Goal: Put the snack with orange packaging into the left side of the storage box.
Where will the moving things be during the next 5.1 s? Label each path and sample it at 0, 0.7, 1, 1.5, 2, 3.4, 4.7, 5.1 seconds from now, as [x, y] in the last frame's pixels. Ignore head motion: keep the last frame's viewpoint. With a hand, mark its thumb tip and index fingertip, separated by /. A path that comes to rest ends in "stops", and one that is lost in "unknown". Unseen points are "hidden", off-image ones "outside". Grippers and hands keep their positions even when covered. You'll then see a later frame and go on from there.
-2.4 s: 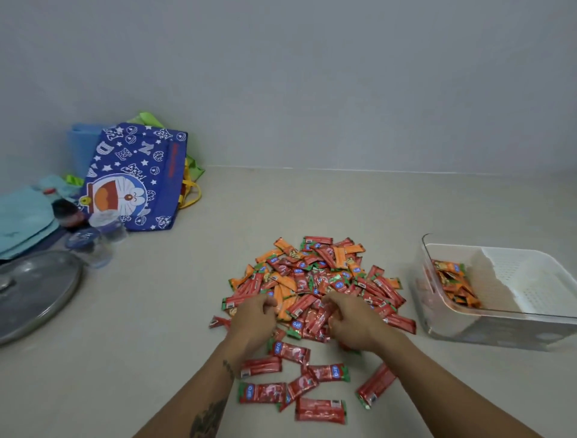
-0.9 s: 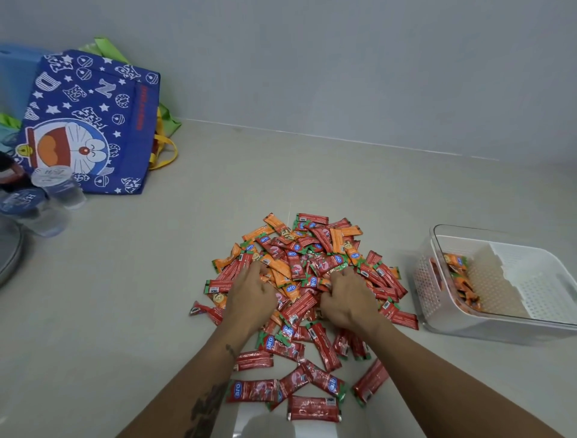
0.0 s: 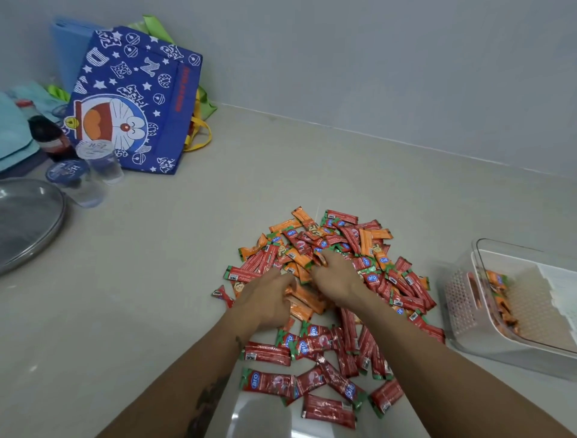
bunch of orange snack packets: [302, 299] [298, 288] [304, 283] [290, 275] [302, 259] [517, 280] hidden hidden
bunch of orange snack packets: [317, 259] [315, 260] [328, 257] [311, 272] [337, 265] [576, 327] hidden hidden
left hand: [289, 299]/[295, 286] [289, 291]/[291, 283] [303, 294]/[306, 274] [276, 277]/[282, 270] [292, 267]/[295, 268] [538, 293]/[539, 303] [382, 306]/[396, 305] [272, 313]/[283, 306]
right hand: [315, 271]/[317, 272] [313, 271]/[321, 272] [326, 268]/[330, 270] [310, 282]/[314, 270] [332, 276]/[337, 275] [531, 381]/[518, 341] [489, 324]/[475, 298] [369, 328]/[357, 319]

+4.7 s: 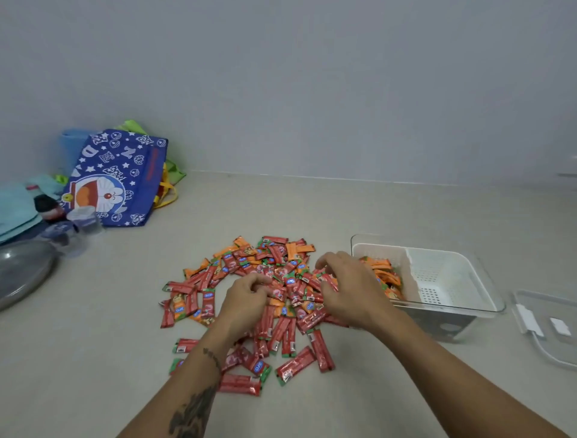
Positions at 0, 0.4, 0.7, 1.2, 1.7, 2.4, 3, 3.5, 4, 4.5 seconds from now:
bunch of orange snack packets: hidden hidden hidden hidden hidden [187, 258] [202, 262] [223, 243] [229, 238] [245, 250]
bunch of orange snack packets: hidden hidden hidden [264, 298] [260, 304] [252, 270] [210, 256] [219, 251] [249, 244] [246, 251]
left hand: [263, 286]/[273, 284] [193, 308]/[203, 303] [197, 324]/[206, 302] [196, 306]/[198, 306] [188, 303]/[171, 295] [181, 265]/[180, 253] [193, 260]/[191, 261] [219, 243]/[219, 245] [220, 238]/[220, 236] [233, 250]/[240, 238]
right hand: [322, 282]/[316, 266] [268, 311]/[263, 308] [270, 326]/[275, 300] [268, 301]/[268, 298] [261, 310]/[270, 301] [260, 278]/[251, 273] [217, 264]/[218, 263] [219, 263]/[221, 262] [251, 257]/[251, 251] [246, 259]/[250, 256]

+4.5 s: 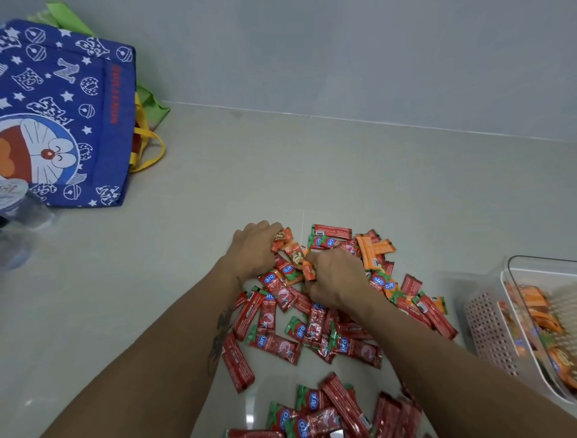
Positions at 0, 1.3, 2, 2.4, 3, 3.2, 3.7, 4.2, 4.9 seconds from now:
bunch of orange snack packets: [282, 240] [403, 297] [554, 289] [551, 283] [541, 314] [541, 314] [541, 314] hidden hidden
bunch of orange snack packets: [305, 264] outside outside hidden hidden hidden hidden hidden hidden
left hand: [275, 251]/[281, 231] [421, 339]/[448, 341] outside outside [556, 327]/[572, 319] [494, 338]/[514, 334] [356, 358]/[369, 354] [370, 323]/[376, 295] [339, 328]/[339, 304]
right hand: [304, 275]/[309, 267] outside outside outside outside outside [493, 404]/[474, 396] [416, 359]/[419, 328] [421, 362]/[416, 351]

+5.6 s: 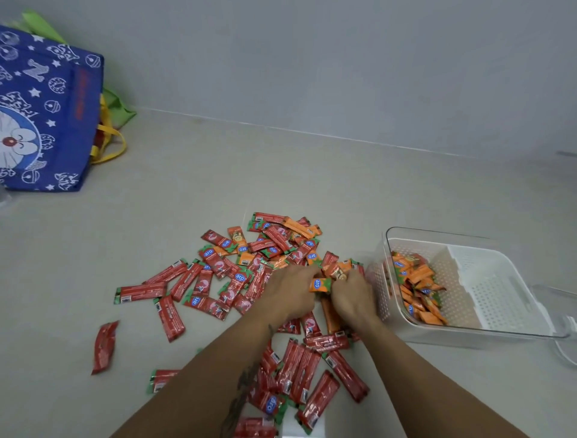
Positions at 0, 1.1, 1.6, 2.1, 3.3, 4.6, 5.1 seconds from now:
bunch of orange snack packets: [319, 284] [311, 268] [277, 250] [279, 254] [245, 251] [234, 232] [239, 230]
bunch of orange snack packets: [338, 270] [327, 259] [317, 256] [310, 238] [300, 220] [307, 232] [286, 244]
left hand: [314, 290]/[320, 275] [307, 277]/[297, 262] [271, 259]/[273, 246] [280, 264]/[271, 257] [247, 260]/[242, 243] [238, 236]/[227, 242] [243, 234]/[233, 239]
right hand: [337, 284]/[334, 286] [327, 271]/[334, 260] [322, 265]/[326, 261] [304, 248]/[318, 246] [304, 232]/[303, 225] [297, 238]/[299, 242] [276, 248]/[276, 248]

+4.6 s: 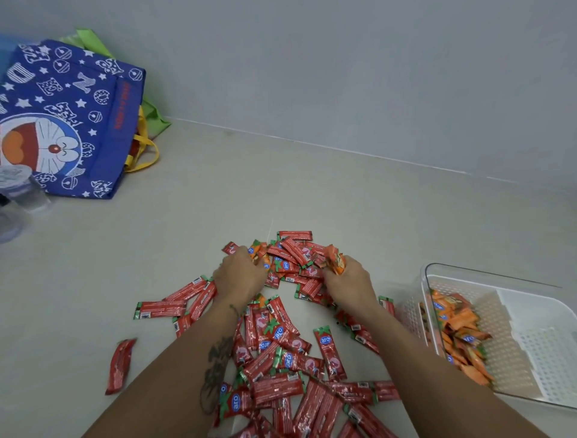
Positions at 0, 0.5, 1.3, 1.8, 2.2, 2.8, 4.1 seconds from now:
bunch of orange snack packets: [258, 252] [263, 250] [255, 257] [354, 303] [415, 325] [495, 300] [487, 336]
bunch of orange snack packets: [334, 259] [312, 270] [298, 271] [458, 306] [469, 329] [487, 353] [487, 353]
left hand: [262, 257]/[250, 262] [267, 255]/[256, 259] [250, 269]/[256, 262] [340, 318]/[345, 298] [394, 336]/[400, 343] [475, 313]/[478, 312] [271, 342]/[284, 338]
right hand: [324, 265]/[326, 269] [301, 274]/[301, 274] [293, 284]/[293, 278] [459, 328]/[454, 321] [470, 350]/[476, 307] [479, 426]/[483, 405] [344, 364]/[332, 337]

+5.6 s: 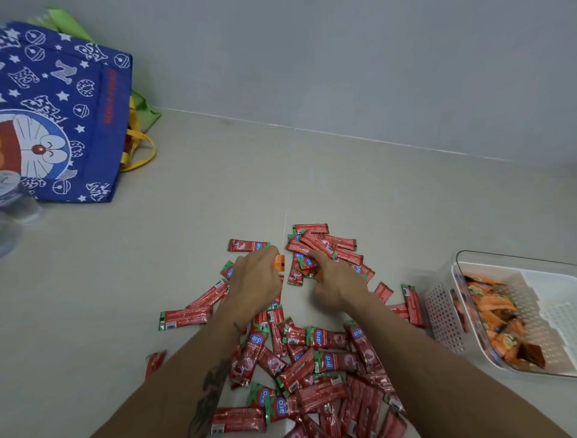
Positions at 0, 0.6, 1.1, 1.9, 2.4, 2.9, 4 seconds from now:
few orange snack packets: [279, 263] [314, 269] [266, 281] [329, 415] [299, 417] [340, 417] [574, 304]
orange snack packet: [318, 275] [344, 279] [311, 288] [386, 405] [371, 408] [407, 392] [511, 337]
left hand: [268, 266]/[272, 266] [307, 274]/[306, 259] [256, 281]/[259, 273] [317, 405]/[336, 375] [293, 409]/[297, 393] [347, 405]/[336, 410] [538, 305]/[539, 288]
right hand: [320, 281]/[309, 250] [343, 289]/[338, 276] [312, 299]/[299, 265] [383, 430]/[385, 371] [364, 427]/[359, 390] [413, 407]/[397, 394] [544, 396]/[531, 370]

